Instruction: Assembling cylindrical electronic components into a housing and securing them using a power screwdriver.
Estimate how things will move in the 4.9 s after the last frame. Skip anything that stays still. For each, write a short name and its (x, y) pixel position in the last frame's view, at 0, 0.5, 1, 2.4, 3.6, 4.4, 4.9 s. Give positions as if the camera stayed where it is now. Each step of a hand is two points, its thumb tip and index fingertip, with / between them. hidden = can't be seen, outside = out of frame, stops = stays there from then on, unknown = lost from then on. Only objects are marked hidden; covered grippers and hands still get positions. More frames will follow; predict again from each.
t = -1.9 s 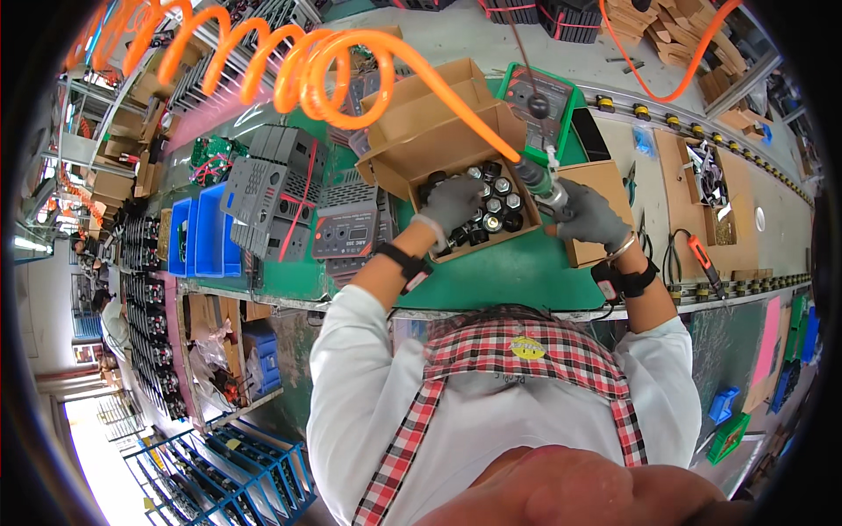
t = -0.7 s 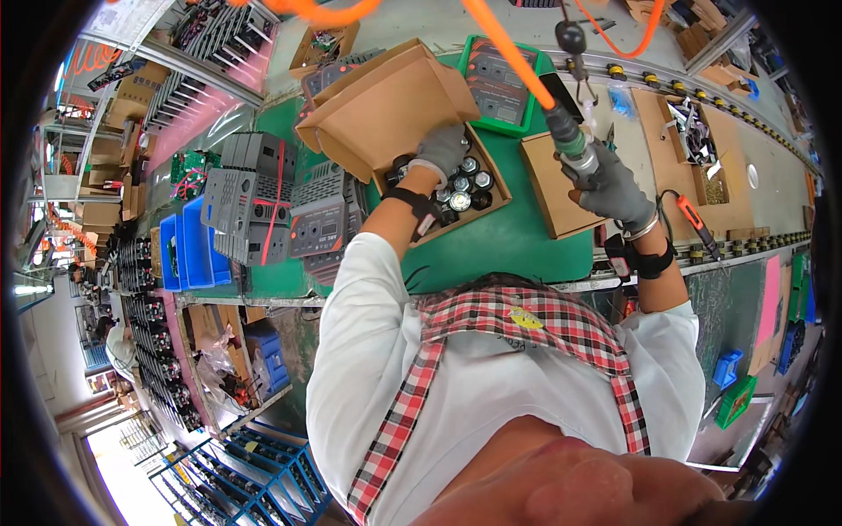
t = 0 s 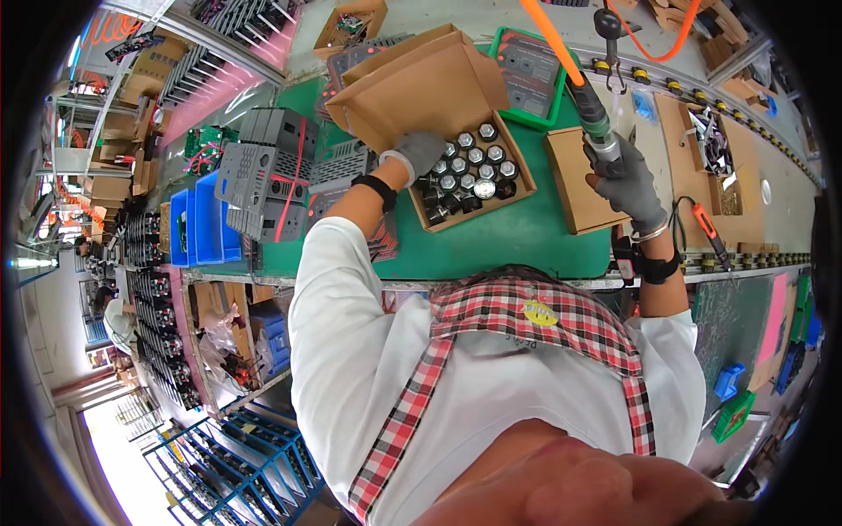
pneumatic screwdriver with orange hose: (597, 125) (583, 123) (603, 137) (580, 119) (573, 127) (524, 117) (440, 89)
left hand: (429, 149)/(431, 146) (430, 154)/(431, 143) (412, 163)/(412, 158) (428, 182)/(425, 172) (428, 198)/(428, 194) (458, 206)/(447, 191) (458, 207)/(450, 195)
right hand: (592, 178)/(592, 144) (581, 176)/(579, 143) (594, 186)/(594, 152) (576, 170)/(576, 131) (570, 177)/(570, 136) (538, 163)/(540, 125) (482, 171)/(480, 159)

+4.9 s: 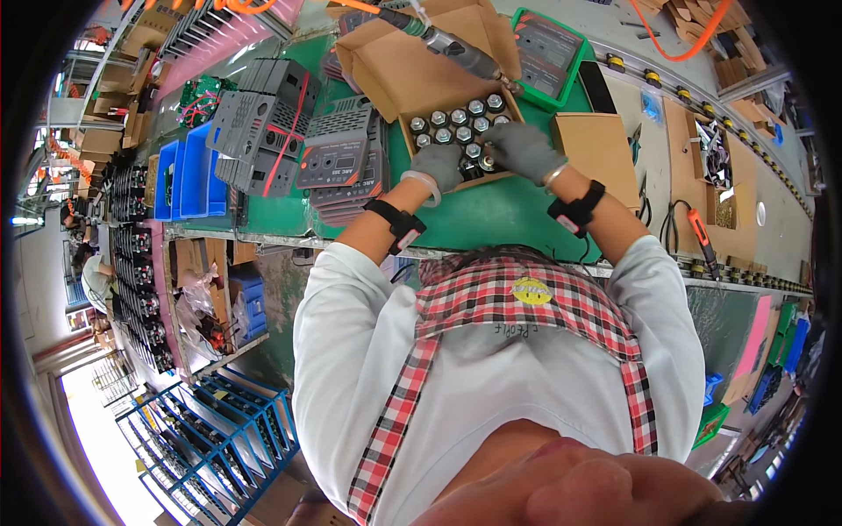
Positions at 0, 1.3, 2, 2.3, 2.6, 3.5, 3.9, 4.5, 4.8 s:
left hand: (457, 175)/(450, 163) (469, 167)/(462, 162) (434, 180)/(433, 173) (442, 178)/(437, 173) (450, 176)/(443, 171) (455, 176)/(449, 171) (454, 175)/(445, 169) (456, 178)/(452, 166) (450, 172)/(457, 162)
right hand: (487, 140)/(487, 128) (513, 148)/(514, 142) (511, 129)/(493, 113) (505, 169)/(502, 149) (490, 155)/(494, 144) (479, 169)/(478, 160) stops

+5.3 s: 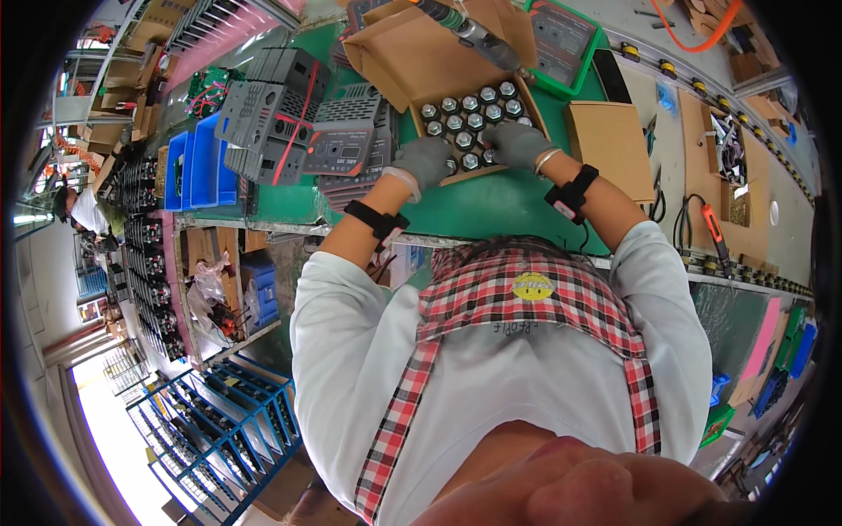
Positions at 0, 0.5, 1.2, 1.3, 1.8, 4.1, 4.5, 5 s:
pneumatic screwdriver with orange hose: (474, 34) (470, 32) (533, 22) (525, 14) (501, 27) (452, 47) (449, 42) (426, 51)
left hand: (450, 166)/(447, 156) (449, 170)/(443, 161) (441, 168)/(426, 156) (443, 163)/(426, 149) (449, 168)/(425, 151) (453, 204)/(439, 178) stops
right hand: (498, 155)/(490, 146) (495, 63)/(499, 34) (518, 63)/(512, 39) (502, 54)/(501, 29) (492, 59)/(491, 36) (453, 79)/(449, 60) (445, 72)/(446, 55) (430, 79)/(427, 61)

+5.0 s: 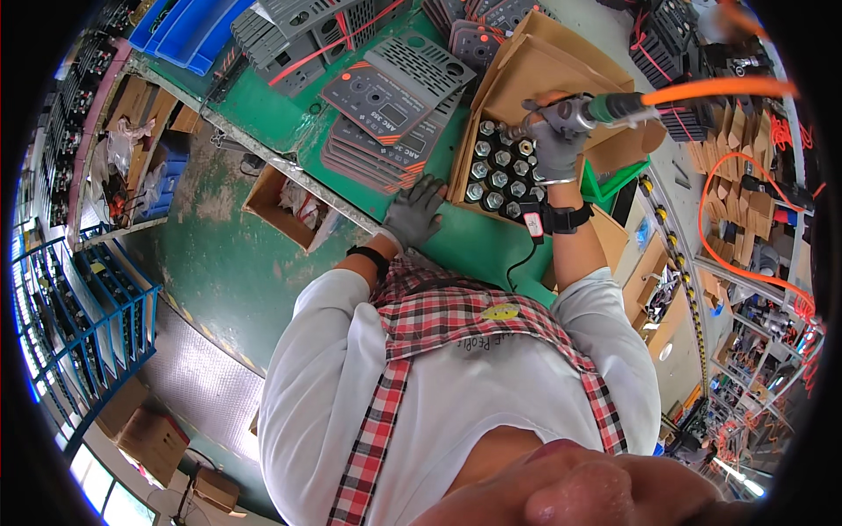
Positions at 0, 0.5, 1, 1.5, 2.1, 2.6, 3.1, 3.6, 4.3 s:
pneumatic screwdriver with orange hose: (581, 113) (552, 91) (562, 95) (576, 123) (576, 131) (579, 119) (603, 139) (617, 162) (631, 179)
right hand: (532, 115)/(549, 104) (507, 97)/(522, 83) (512, 105)/(530, 91) (511, 128)/(526, 112) (531, 129)/(546, 116) (525, 125)/(542, 113) (549, 138)/(565, 126) (569, 156)/(589, 150) (589, 172)/(607, 164)

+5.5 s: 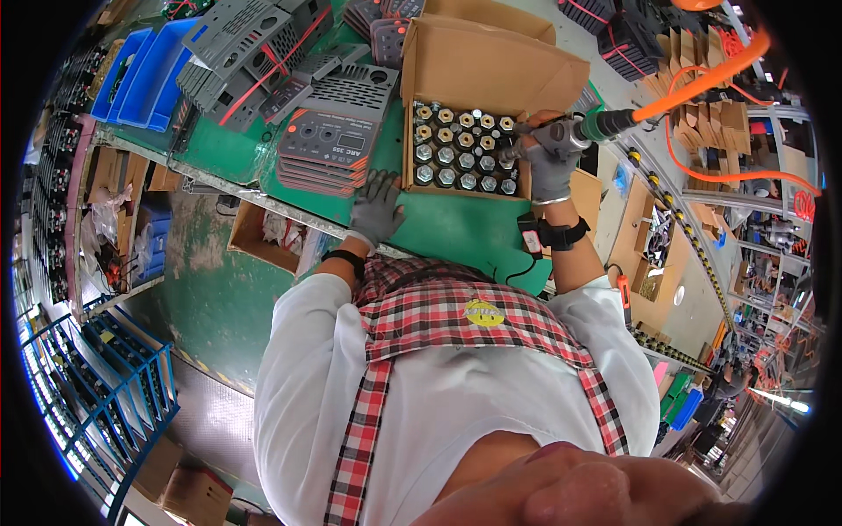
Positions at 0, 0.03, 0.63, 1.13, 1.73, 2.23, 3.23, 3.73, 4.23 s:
pneumatic screwdriver with orange hose: (574, 133) (576, 134) (546, 133) (539, 131) (511, 119) (482, 106) (454, 100) (465, 127) (536, 134)
right hand: (523, 138)/(536, 122) (523, 139)/(535, 122) (509, 137)/(519, 124) (503, 142)/(516, 126) (478, 135)/(491, 114) (453, 121)/(461, 106) (431, 122)/(437, 101) (441, 146)/(451, 121) (488, 145)/(502, 126)

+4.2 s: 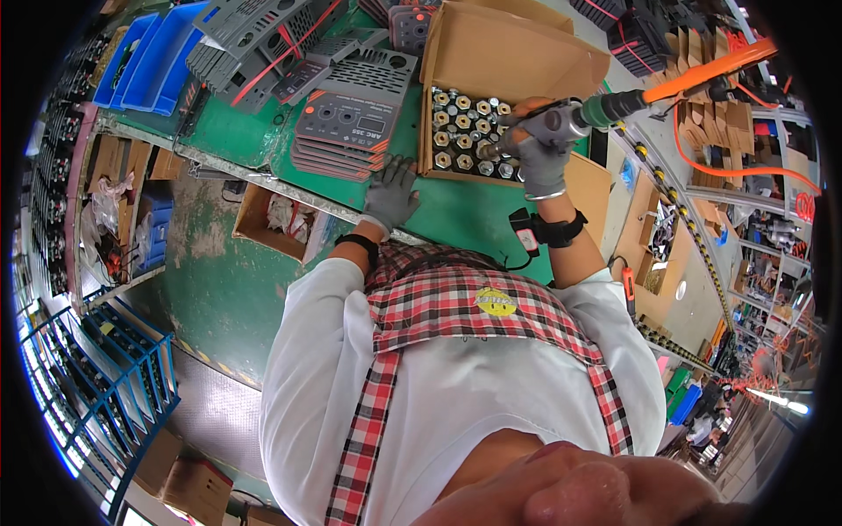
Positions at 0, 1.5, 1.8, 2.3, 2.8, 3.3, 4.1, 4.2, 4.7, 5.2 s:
pneumatic screwdriver with orange hose: (568, 121) (556, 77) (503, 73) (503, 73) (503, 73) (503, 73) (503, 73) (503, 73) (503, 73) hidden
cardboard box of cylindrical components: (579, 200) (579, 200) (574, 202) (535, 191) (536, 208) (527, 209) (549, 225) (543, 223) (572, 224) (530, 145)
left hand: (415, 194)/(411, 164) (411, 198)/(408, 168) (430, 221)/(433, 200) (520, 202)/(501, 189) (524, 205)/(519, 211) (514, 216)/(509, 211) (533, 212)/(532, 178) (518, 196)/(515, 172) (629, 160)/(611, 141) (559, 28)/outside
right hand: (510, 132)/(524, 114) (516, 105)/(532, 77) (601, 186)/(619, 171) (552, 238)/(554, 240) (572, 258)/(559, 253) (557, 260)/(572, 249) (586, 245)/(593, 240) (564, 247)/(567, 243) (583, 266)/(580, 252) (515, 193)/(520, 187)

